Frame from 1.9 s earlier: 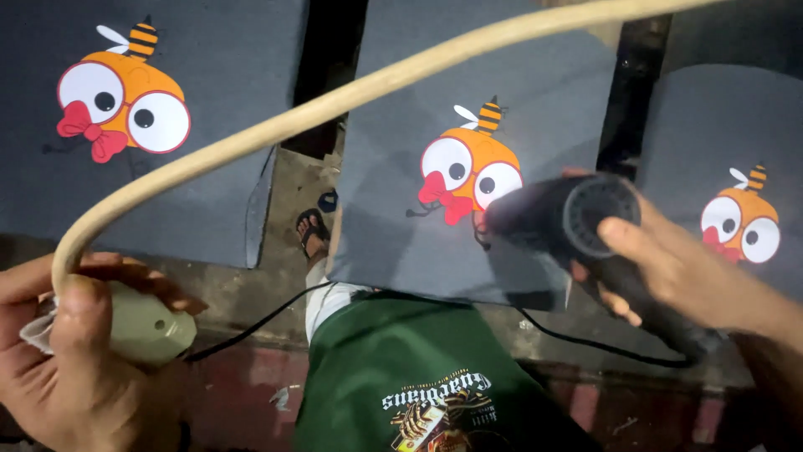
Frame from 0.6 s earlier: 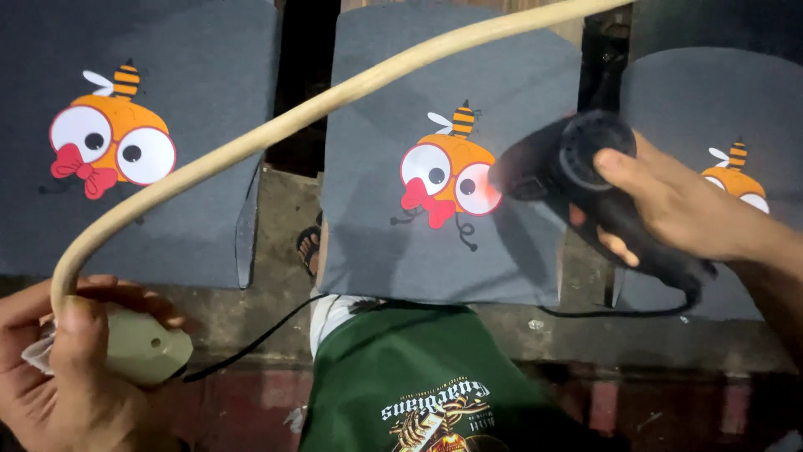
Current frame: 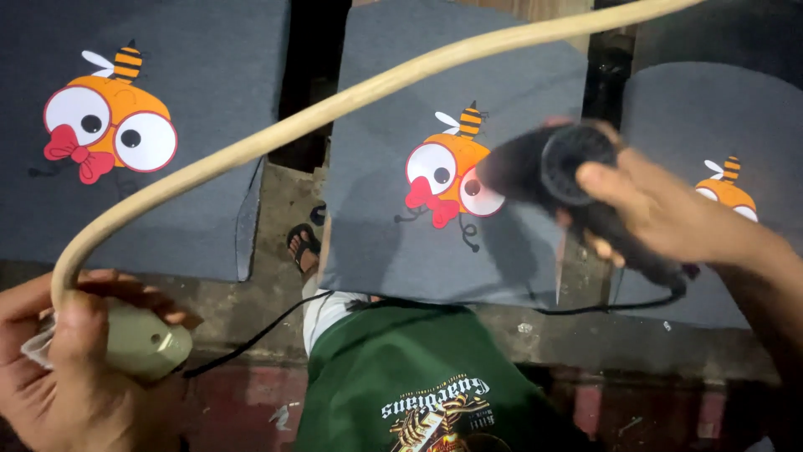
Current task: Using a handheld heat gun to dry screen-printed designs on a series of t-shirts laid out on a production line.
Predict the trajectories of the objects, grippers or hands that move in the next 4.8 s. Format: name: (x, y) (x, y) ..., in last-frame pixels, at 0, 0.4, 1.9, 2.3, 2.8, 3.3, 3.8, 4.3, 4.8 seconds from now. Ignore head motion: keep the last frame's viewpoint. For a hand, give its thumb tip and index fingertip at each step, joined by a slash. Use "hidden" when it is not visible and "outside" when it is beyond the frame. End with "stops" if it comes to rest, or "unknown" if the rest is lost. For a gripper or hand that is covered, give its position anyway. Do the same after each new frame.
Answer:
black heat gun: (571, 182) (573, 151) (565, 140) (560, 108) (549, 81) (705, 198) (577, 243) (471, 208) (441, 235)
cream extension socket with beige cable: (136, 339) (139, 337) (107, 346) (114, 360) (124, 377) (72, 349) (110, 321) (216, 242) (227, 233)
black power cord with plug: (248, 342) (251, 341) (227, 341) (226, 346) (231, 338) (206, 316) (205, 267) (73, 273) (60, 242)
left hand: (84, 299)/(77, 286) (88, 300)/(90, 288) (46, 302)/(45, 296) (73, 322)/(81, 309) (99, 357)/(116, 338) (125, 331)/(123, 334) (152, 368)/(134, 318) (46, 282)/(43, 298) (3, 221)/(11, 262)
right hand: (581, 168)/(541, 132) (583, 131)/(546, 112) (577, 110)/(560, 149) (570, 92)/(550, 143) (557, 64)/(542, 86) (740, 230)/(690, 187) (590, 348)/(557, 285) (533, 228)/(530, 231) (478, 239)/(419, 292)

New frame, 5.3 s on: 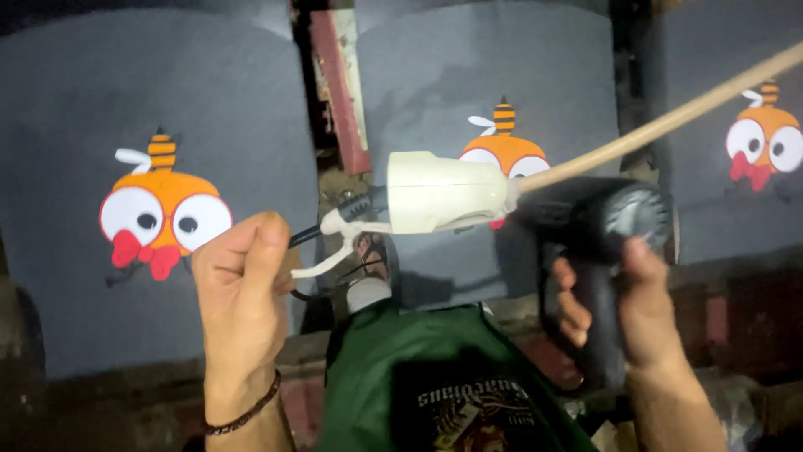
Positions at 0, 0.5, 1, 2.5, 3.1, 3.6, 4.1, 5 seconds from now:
black heat gun: (595, 232) (563, 274) (592, 252) (601, 251) (591, 248) (614, 268) (648, 265) (631, 231)
cream extension socket with beige cable: (448, 192) (449, 142) (456, 139) (460, 121) (462, 114) (440, 96) (447, 92) (490, 59)
black power cord with plug: (307, 234) (303, 181) (312, 183) (312, 168) (312, 165) (282, 142) (302, 133) (336, 111)
left hand: (280, 222)/(265, 280) (271, 165)/(236, 226) (285, 165)/(250, 231) (283, 163)/(237, 225) (285, 165)/(230, 224) (252, 144)/(213, 210) (277, 132)/(235, 197) (304, 129)/(281, 178)
right hand: (632, 252)/(569, 287) (611, 291)/(541, 324) (626, 274)/(560, 308) (650, 269)/(588, 316) (621, 277)/(548, 277) (673, 289)/(605, 329) (697, 292)/(620, 330) (694, 252)/(614, 297)

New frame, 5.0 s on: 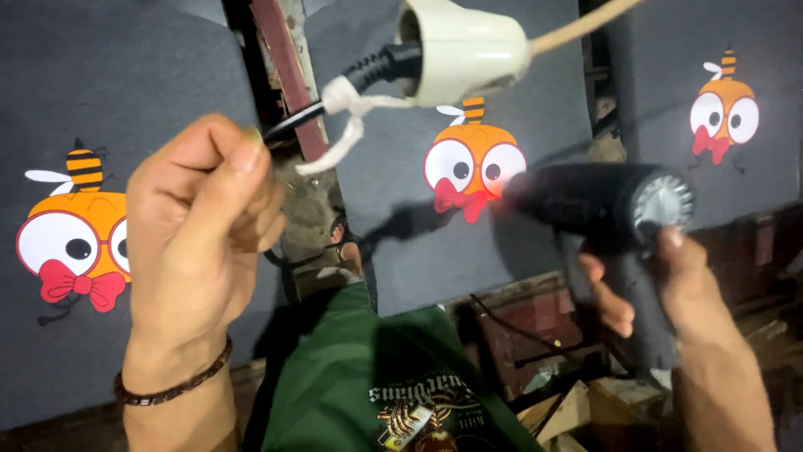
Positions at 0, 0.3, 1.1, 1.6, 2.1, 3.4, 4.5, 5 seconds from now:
black heat gun: (611, 216) (590, 216) (578, 192) (544, 226) (564, 218) (532, 187) (585, 122) (589, 178)
cream extension socket with beige cable: (465, 53) (450, 53) (462, 61) (457, 59) (458, 58) (448, 43) (446, 43) (451, 51)
black power cord with plug: (294, 121) (283, 123) (279, 137) (277, 134) (263, 140) (305, 114) (295, 121) (300, 122)
left hand: (258, 145)/(238, 203) (239, 147)/(226, 202) (236, 157)/(221, 216) (232, 161)/(217, 218) (218, 165)/(205, 227) (265, 143)/(245, 202) (256, 147)/(233, 208) (261, 144)/(242, 204)
right hand: (675, 238)/(595, 281) (651, 235)/(581, 284) (622, 222)/(559, 242) (588, 242)/(536, 175) (613, 237)/(555, 277) (592, 208)/(537, 261) (636, 133)/(576, 201) (656, 183)/(595, 239)

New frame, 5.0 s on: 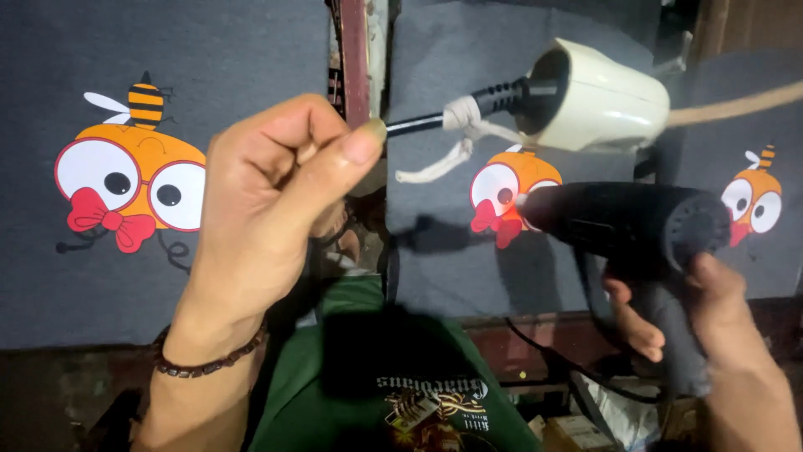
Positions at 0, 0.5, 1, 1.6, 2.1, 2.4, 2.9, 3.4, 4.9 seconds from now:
black heat gun: (634, 236) (633, 230) (631, 250) (674, 251) (641, 284) (650, 284) (700, 237) (661, 227) (648, 267)
cream extension socket with beige cable: (595, 98) (596, 95) (600, 109) (608, 89) (603, 89) (595, 93) (574, 91) (582, 84) (609, 91)
black power cord with plug: (414, 124) (408, 123) (399, 131) (403, 115) (396, 108) (390, 117) (378, 119) (383, 114) (401, 121)
left hand: (371, 136)/(331, 190) (361, 139)/(324, 194) (350, 142)/(314, 196) (355, 129)/(312, 188) (344, 123)/(302, 181) (343, 128)/(299, 186) (332, 132)/(289, 189) (337, 130)/(299, 190) (347, 135)/(308, 196)
right hand: (706, 259)/(620, 293) (687, 271)/(605, 295) (691, 274)/(611, 306) (722, 291)/(636, 315) (705, 325)/(619, 345) (717, 320)/(628, 337) (749, 262)/(650, 257) (733, 250)/(634, 282) (718, 301)/(626, 326)

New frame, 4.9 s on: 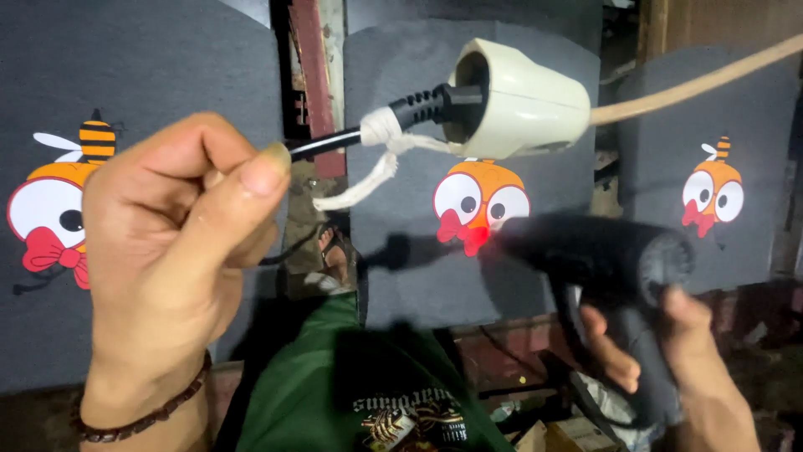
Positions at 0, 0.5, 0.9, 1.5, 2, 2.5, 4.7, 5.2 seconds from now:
black heat gun: (611, 264) (621, 217) (619, 195) (625, 147) (624, 120) (631, 133) outside outside
cream extension socket with beige cable: (519, 100) (523, 114) (511, 116) (515, 112) (514, 113) (513, 119) (600, 138) (685, 298)
black power cord with plug: (325, 143) (320, 160) (308, 162) (311, 161) (307, 165) (300, 175) (242, 230) (338, 421)
left hand: (268, 161)/(236, 223) (267, 174)/(239, 231) (256, 179)/(228, 236) (257, 179)/(230, 238) (250, 181)/(226, 242) (241, 191)/(223, 252) (127, 348)/(183, 338) unknown
right hand: (677, 292)/(597, 323) (654, 245)/(587, 284) (659, 202)/(583, 248) (670, 149)/(589, 174) (668, 114)/(597, 167) (670, 122)/(595, 201) outside unknown

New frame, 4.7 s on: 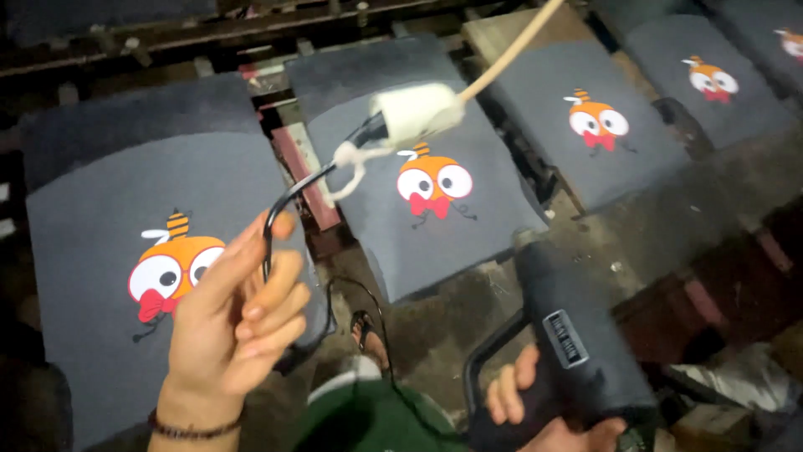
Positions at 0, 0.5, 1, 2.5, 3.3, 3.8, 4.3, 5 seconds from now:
black heat gun: (573, 352) (576, 426) outside (519, 258) (523, 248) (512, 234) (515, 235) (559, 223)
cream extension socket with beige cable: (419, 112) (532, 177) (604, 219) hidden hidden hidden hidden hidden
black power cord with plug: (295, 191) (374, 322) (416, 392) (478, 283) (464, 288) (463, 298) (468, 294) (478, 277)

